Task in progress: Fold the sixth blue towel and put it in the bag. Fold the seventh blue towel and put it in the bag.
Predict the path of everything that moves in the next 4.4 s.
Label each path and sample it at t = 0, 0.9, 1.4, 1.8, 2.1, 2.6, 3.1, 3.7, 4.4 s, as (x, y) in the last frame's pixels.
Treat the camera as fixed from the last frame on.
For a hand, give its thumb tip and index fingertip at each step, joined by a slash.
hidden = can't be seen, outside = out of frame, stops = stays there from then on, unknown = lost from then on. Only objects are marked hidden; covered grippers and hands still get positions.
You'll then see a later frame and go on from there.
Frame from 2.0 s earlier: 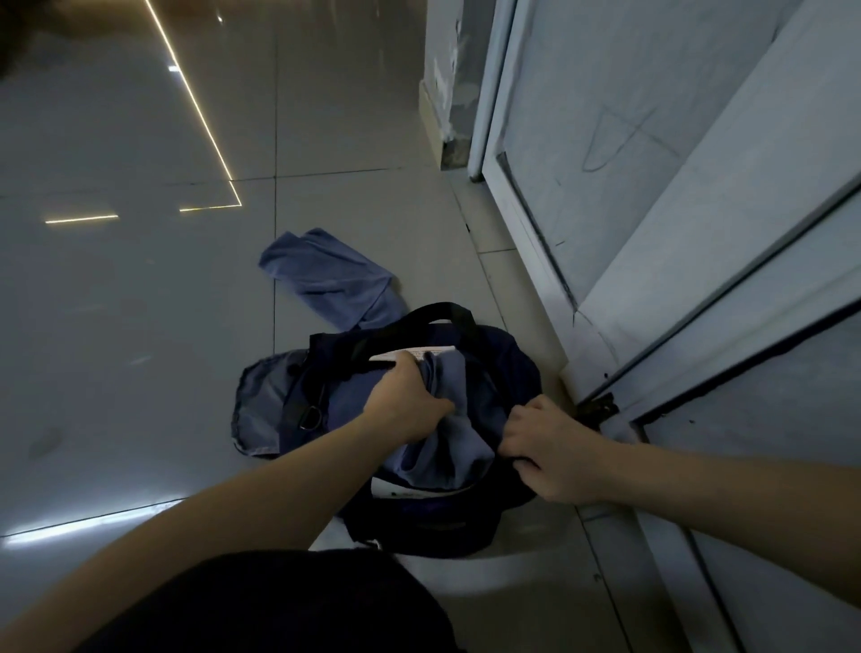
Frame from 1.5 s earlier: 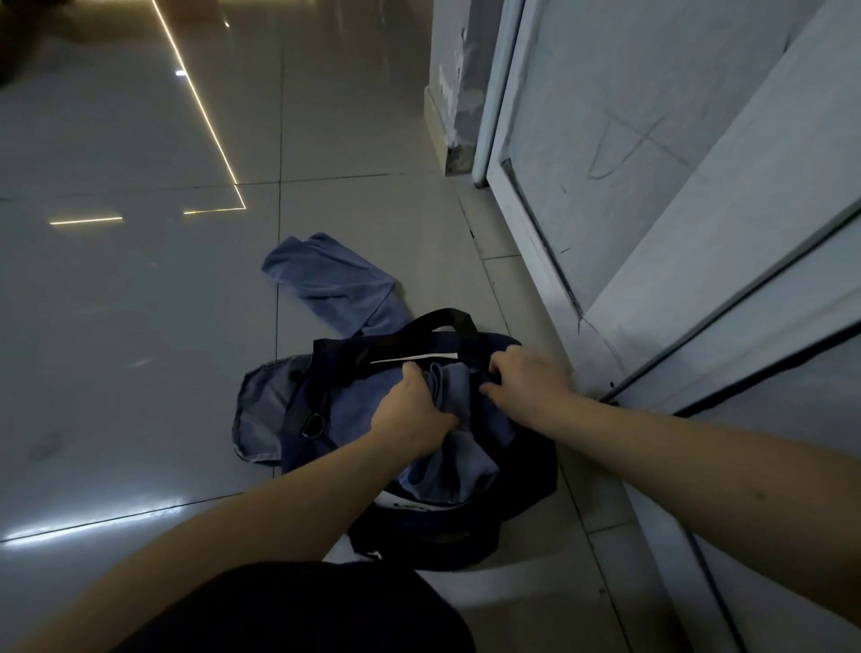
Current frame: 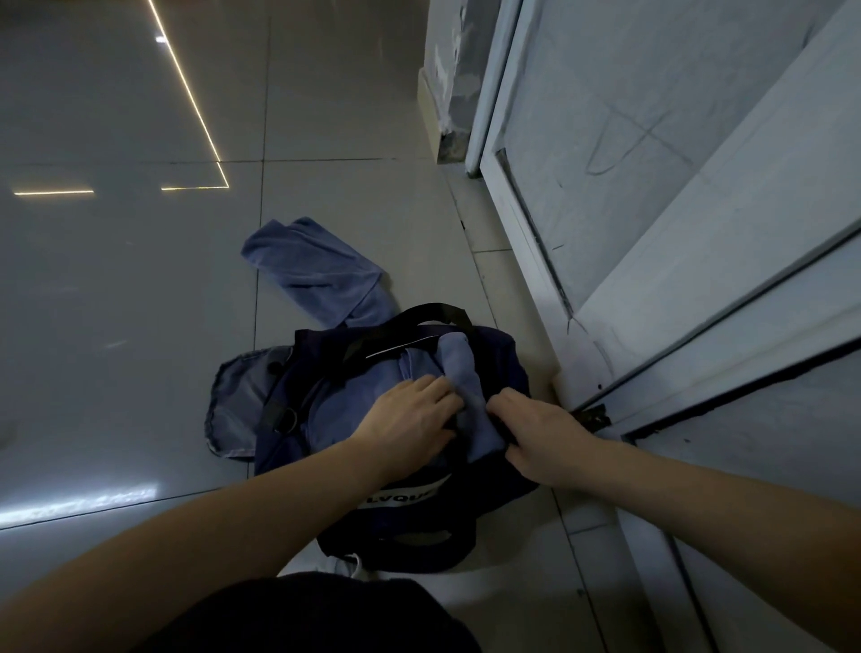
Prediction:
blue towel: (464, 390) (490, 389) (483, 394) (478, 391) (473, 383) (475, 393) (485, 407) stops
blue towel: (319, 272) (319, 272) (319, 272) (319, 272) (319, 272) (319, 272) (319, 272) (292, 268) (271, 261)
navy duffel bag: (383, 434) (400, 433) (401, 433) (400, 433) (398, 424) (399, 430) (402, 422) (346, 399) (346, 399)
left hand: (452, 433)/(454, 414) (482, 433)/(495, 416) (510, 426)/(507, 386) (512, 434)/(501, 389) (516, 407)/(499, 383) (528, 456)/(501, 418) (464, 416)/(458, 406) (277, 306)/(281, 305) (272, 303)/(267, 291)
right hand: (504, 440)/(496, 425) (513, 379)/(511, 368) (458, 347)/(470, 351) (465, 339)/(469, 345) (451, 314)/(455, 319) (452, 324)/(455, 331) (454, 355)/(458, 353) (343, 287)/(348, 290) (275, 285)/(285, 299)

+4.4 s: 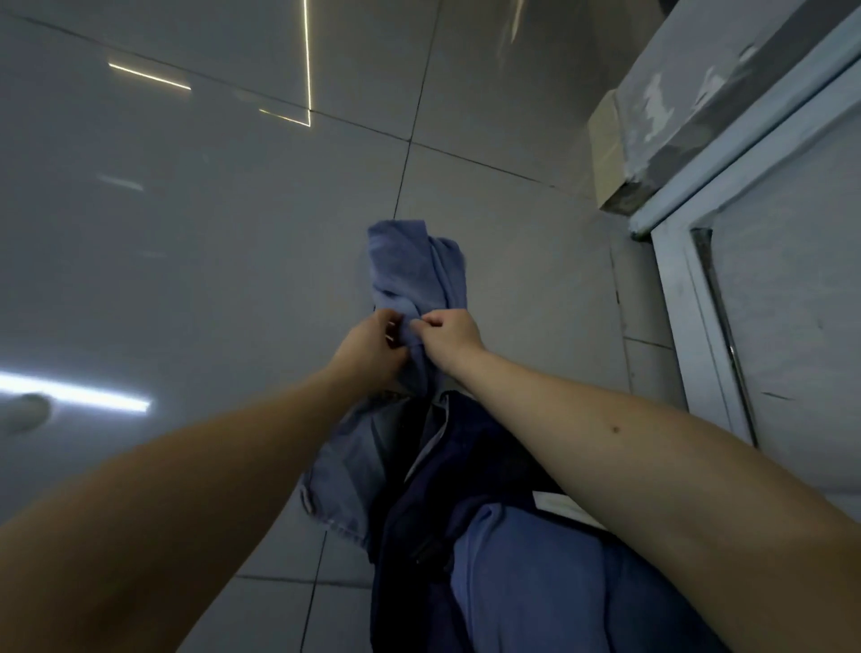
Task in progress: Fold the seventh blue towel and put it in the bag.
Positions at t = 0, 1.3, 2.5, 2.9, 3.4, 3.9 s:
blue towel: (417, 289) outside outside outside outside outside
left hand: (406, 348)/(399, 326) outside outside outside outside outside
right hand: (412, 323)/(418, 343) outside outside unknown

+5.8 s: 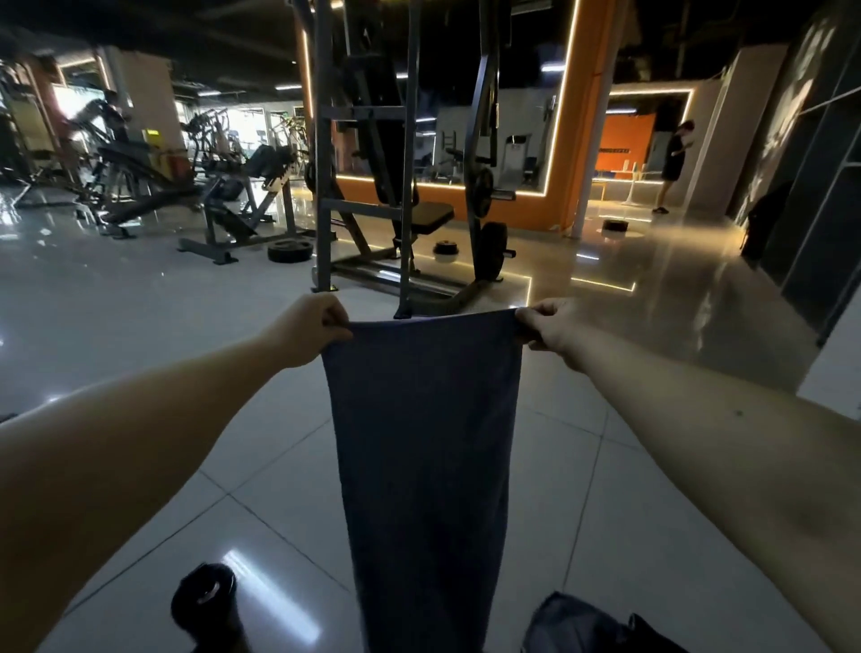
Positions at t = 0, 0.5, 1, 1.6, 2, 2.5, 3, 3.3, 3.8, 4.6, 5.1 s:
blue towel: (424, 471) (430, 395) (430, 499) (424, 650) (415, 641) (415, 637) (416, 631) (414, 625) (415, 559) (413, 558) (409, 529)
left hand: (348, 334)/(345, 326) (360, 265)/(363, 266) (349, 456)/(346, 478) (335, 600)/(337, 604) (345, 560)/(341, 564) (351, 551)/(347, 551) (365, 554)/(365, 551) (365, 551)/(366, 550) (357, 527)/(356, 528) (353, 512)/(354, 513) (339, 472)/(341, 470)
right hand: (517, 312)/(519, 318) (538, 275)/(535, 276) (533, 458)/(537, 466) (505, 558)/(508, 560) (463, 534)/(464, 539) (449, 531)/(449, 535) (455, 525)/(457, 529) (457, 524)/(458, 528) (486, 493)/(489, 496) (498, 497)/(496, 503) (489, 478)/(490, 477)

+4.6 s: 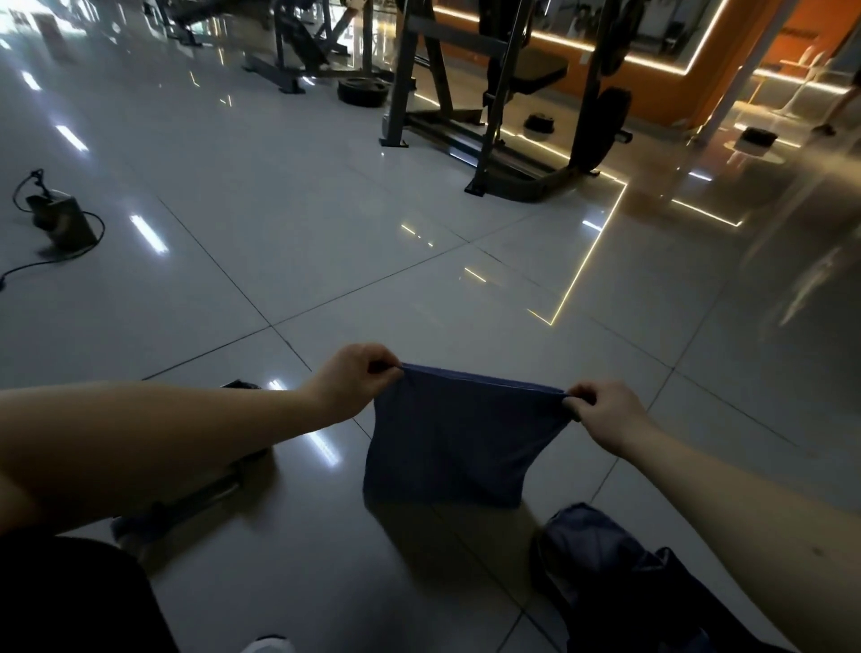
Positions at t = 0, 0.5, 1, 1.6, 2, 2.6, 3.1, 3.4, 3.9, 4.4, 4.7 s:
blue towel: (455, 435) (456, 405) (458, 404) (468, 360) (442, 467) (433, 503) (430, 501) (436, 496) (435, 499) (424, 498) (424, 499)
left hand: (397, 371)/(399, 372) (390, 324)/(392, 323) (387, 329)/(383, 330) (394, 315)/(392, 312) (350, 512)/(353, 502) (360, 481)/(362, 475) (371, 446)/(369, 441) (403, 490)/(402, 455) (412, 508)/(410, 464) (499, 560)/(496, 546) (506, 543)/(514, 519)
right hand: (566, 399)/(562, 405) (564, 376)/(565, 375) (567, 382)/(565, 384) (574, 354)/(574, 357) (527, 533)/(529, 531) (520, 517)/(525, 514) (502, 471)/(505, 471) (476, 516)/(484, 479) (491, 523)/(497, 493) (495, 482)/(508, 483) (494, 485)/(501, 485)

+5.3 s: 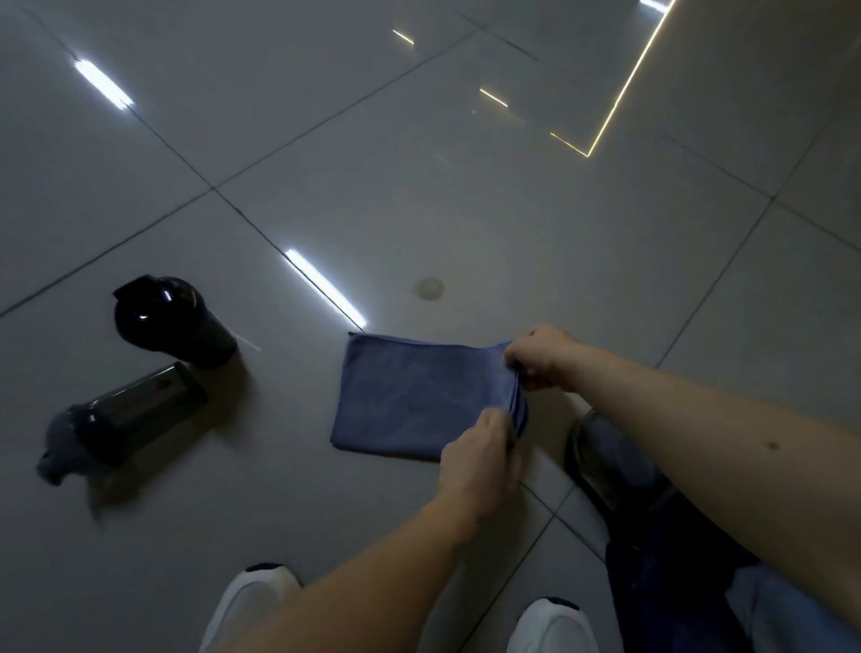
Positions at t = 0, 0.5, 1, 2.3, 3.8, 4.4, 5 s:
blue towel: (428, 397) (386, 397) (374, 398) (383, 381) (384, 386) (415, 376) (823, 434)
left hand: (511, 440)/(505, 436) (370, 431)/(370, 422) (366, 410)/(338, 409) (338, 347)/(334, 359) (360, 375)/(318, 373) (393, 361)/(371, 359) (852, 486)/(833, 414)
right hand: (514, 366)/(513, 362) (383, 346)/(386, 343) (360, 358)/(367, 353) (386, 434)/(397, 390) (402, 388)/(429, 380) (432, 388)/(441, 384) outside/(839, 445)

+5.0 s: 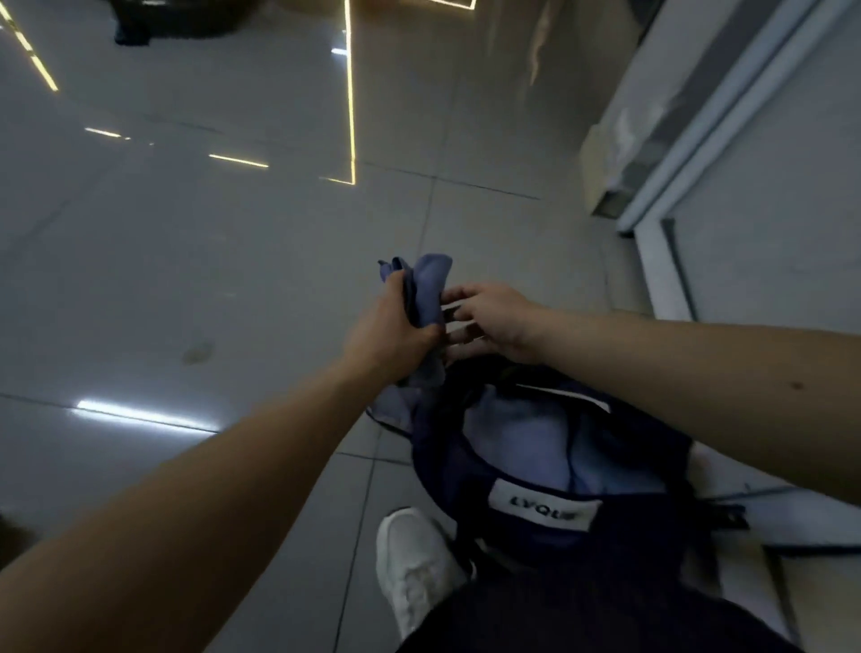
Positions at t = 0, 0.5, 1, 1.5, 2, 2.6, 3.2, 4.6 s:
blue towel: (420, 307) (590, 406) (594, 437) (609, 438) (615, 443) (626, 456) (638, 457) (626, 451)
navy duffel bag: (545, 464) (545, 464) (553, 467) (560, 462) (562, 456) (556, 458) stops
left hand: (442, 326)/(420, 294) (573, 420)/(592, 365) (560, 450)/(596, 439) (602, 439)/(607, 425) (618, 426)/(607, 426) (627, 434)/(593, 407) (617, 458)/(626, 426) (642, 498)/(656, 472)
right hand: (463, 323)/(437, 308) (674, 417)/(662, 411) (628, 446)/(632, 425) (662, 414)/(658, 416) (662, 459)/(663, 449) (669, 521)/(666, 516) (672, 524)/(665, 509) (668, 424)/(668, 433)

